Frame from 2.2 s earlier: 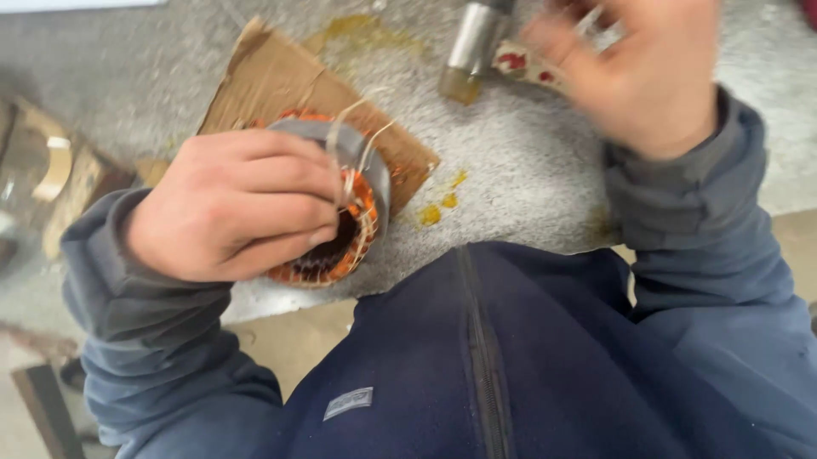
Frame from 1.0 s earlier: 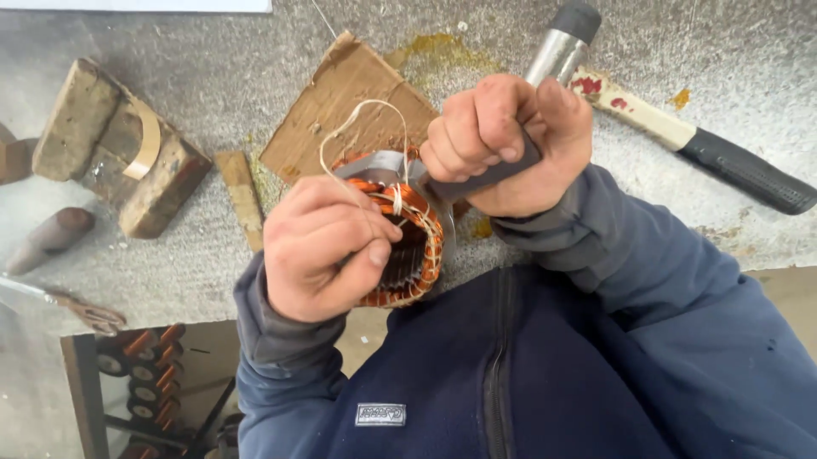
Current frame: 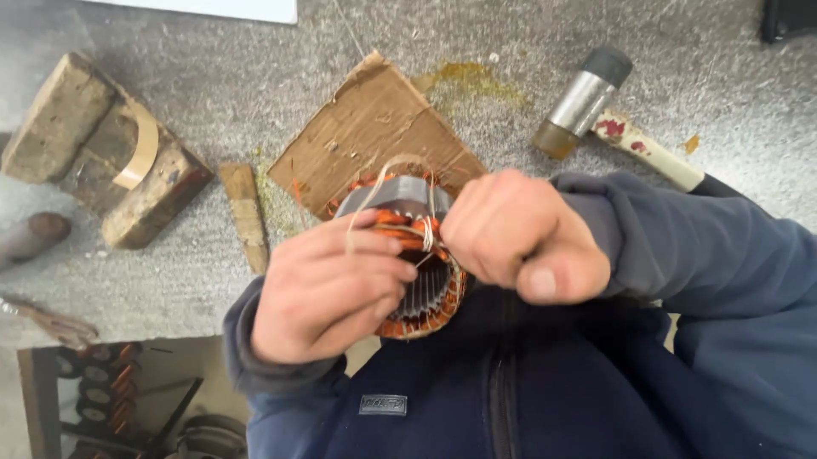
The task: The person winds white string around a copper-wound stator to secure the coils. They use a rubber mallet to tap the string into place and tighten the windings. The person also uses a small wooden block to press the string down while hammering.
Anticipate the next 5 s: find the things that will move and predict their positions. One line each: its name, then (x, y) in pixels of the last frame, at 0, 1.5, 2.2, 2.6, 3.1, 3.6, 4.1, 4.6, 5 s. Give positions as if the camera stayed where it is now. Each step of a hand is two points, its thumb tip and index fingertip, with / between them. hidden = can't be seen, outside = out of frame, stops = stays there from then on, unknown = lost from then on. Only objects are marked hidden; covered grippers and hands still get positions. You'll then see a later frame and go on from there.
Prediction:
copper-wound stator: (402, 249) (378, 221) (369, 214) (387, 215) (387, 207) (375, 206) (369, 193) (350, 190) (358, 187)
white string: (393, 161) (427, 227) (409, 214) (410, 220) (421, 227) (408, 221) (409, 197) (384, 191) (396, 183)
left hand: (395, 281)/(400, 281) (402, 300)/(379, 302) (391, 281)/(372, 285) (395, 292)/(376, 288) (393, 285)/(381, 288) (384, 275)/(368, 285) (379, 282)/(347, 280) (344, 254)/(352, 273) (371, 275)/(352, 273)
right hand: (529, 273)/(533, 264) (472, 285)/(517, 245) (456, 294)/(495, 264) (552, 259)/(542, 246) (488, 301)/(525, 262) (482, 279)/(520, 263) (472, 232)/(526, 211) (445, 235)/(493, 219) (457, 239)/(518, 208)

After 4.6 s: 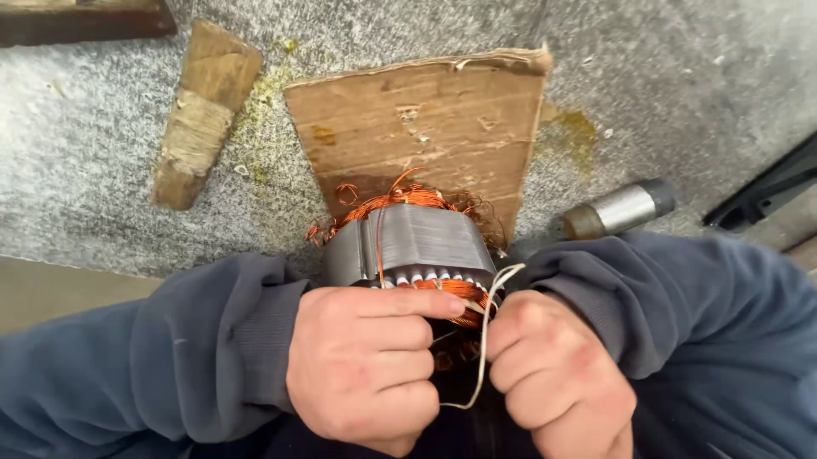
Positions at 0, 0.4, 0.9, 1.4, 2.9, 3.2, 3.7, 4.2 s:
copper-wound stator: (411, 265) (410, 256) (412, 260) (424, 275) (495, 325) (569, 417) (501, 406) (527, 391)
white string: (485, 319) (516, 327) (497, 327) (480, 333) (551, 255) (658, 366) (596, 351) (615, 315)
small dark wooden block: hidden hidden hidden hidden hidden (633, 413) (575, 384) (547, 369)
left hand: (424, 395)/(386, 389) (434, 418)/(399, 400) (440, 422)/(392, 391) (431, 398)/(390, 398) (472, 413)/(420, 384) outside/(516, 438) (530, 396)/(513, 384) (536, 395)/(512, 388)
right hand: (595, 455)/(580, 401) (560, 423)/(611, 407) outside/(594, 416) (677, 458)/(619, 397) (611, 416)/(571, 378) (658, 445)/(614, 392) (584, 435)/(558, 393) (632, 345)/(645, 306)

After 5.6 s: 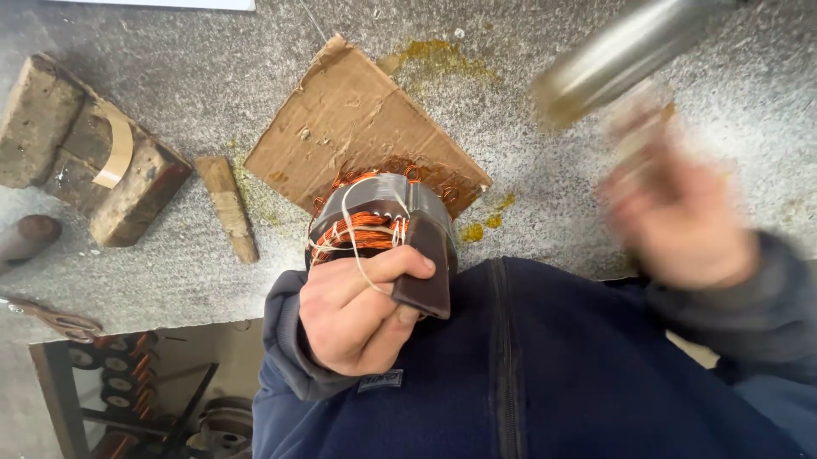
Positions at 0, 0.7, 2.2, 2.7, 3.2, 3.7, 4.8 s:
copper-wound stator: (373, 232) (376, 244) (378, 245) (372, 235) (371, 234) (372, 249) (350, 242)
white string: (346, 210) (325, 223) (339, 223) (371, 205) (370, 212) (367, 240) (376, 288)
rubber mallet: (632, 115) (584, 143) (589, 127) (595, 144) (634, 167) (611, 171) (586, 246)
small dark wooden block: (425, 265) (405, 260) (415, 271) (424, 274) (419, 279) (410, 302) (551, 112)
left hand: (412, 304)/(387, 315) (404, 282)/(391, 290) (401, 285)/(393, 278) (416, 299)/(410, 289) (399, 300)/(397, 292) (396, 310)/(385, 316) (384, 344)/(368, 345)
right hand: (651, 159)/(678, 72) (588, 192)/(592, 108) (586, 173)/(591, 94) (594, 190)/(595, 121) (625, 217)/(630, 159) (588, 221)/(612, 145) (536, 145)/(535, 128)

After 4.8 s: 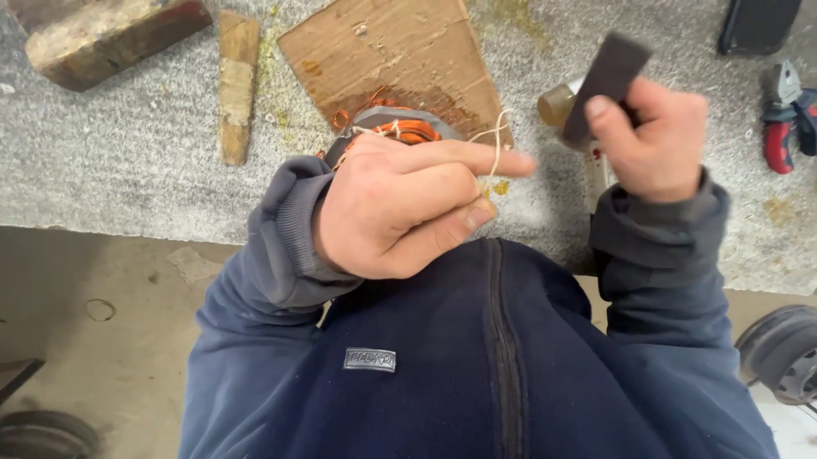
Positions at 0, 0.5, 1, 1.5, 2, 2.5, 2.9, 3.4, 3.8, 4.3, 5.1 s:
copper-wound stator: (393, 147) (358, 138) (358, 138) (358, 138) (378, 158) (372, 82) (377, 83) (367, 76) (354, 68) stops
white string: (497, 140) (512, 140) (572, 145) (522, 142) (490, 165) (453, 190) (456, 182) (459, 164) (493, 186) (419, 129) (411, 130)
small dark wooden block: (605, 87) outside outside outside outside outside outside outside outside outside hidden
left hand: (477, 208)/(445, 215) (504, 194)/(492, 185) (537, 162)/(524, 156) (488, 198)/(475, 151) (442, 215)/(431, 174) (444, 162)/(408, 133) (437, 152)/(405, 142) (432, 156)/(406, 138) (420, 150)/(399, 134) (409, 153)/(403, 133) (404, 156)/(399, 143)
right hand: (594, 105)/(586, 98) (548, 97)/(553, 69) (605, 187)/(577, 188) (663, 80)/(643, 129) (741, 118)/(657, 174) (620, 270)/(573, 246) (538, 272)/(539, 258) (512, 268)/(522, 256) (530, 252)/(510, 223) (435, 149)/(416, 132) (443, 143)/(443, 128)

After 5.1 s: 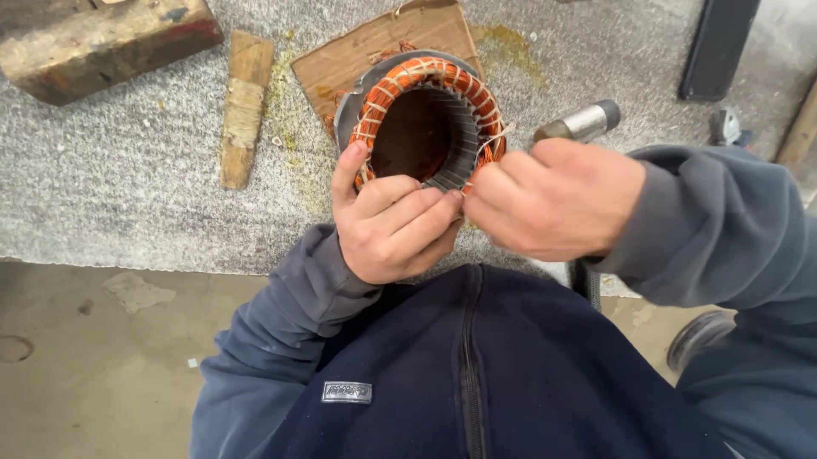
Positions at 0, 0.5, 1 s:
copper-wound stator: (419, 130) (436, 147) (443, 147)
white string: (465, 191) (483, 190) (480, 189)
right hand: (497, 207)/(501, 195) (511, 209)/(489, 202) (515, 202)/(490, 204)

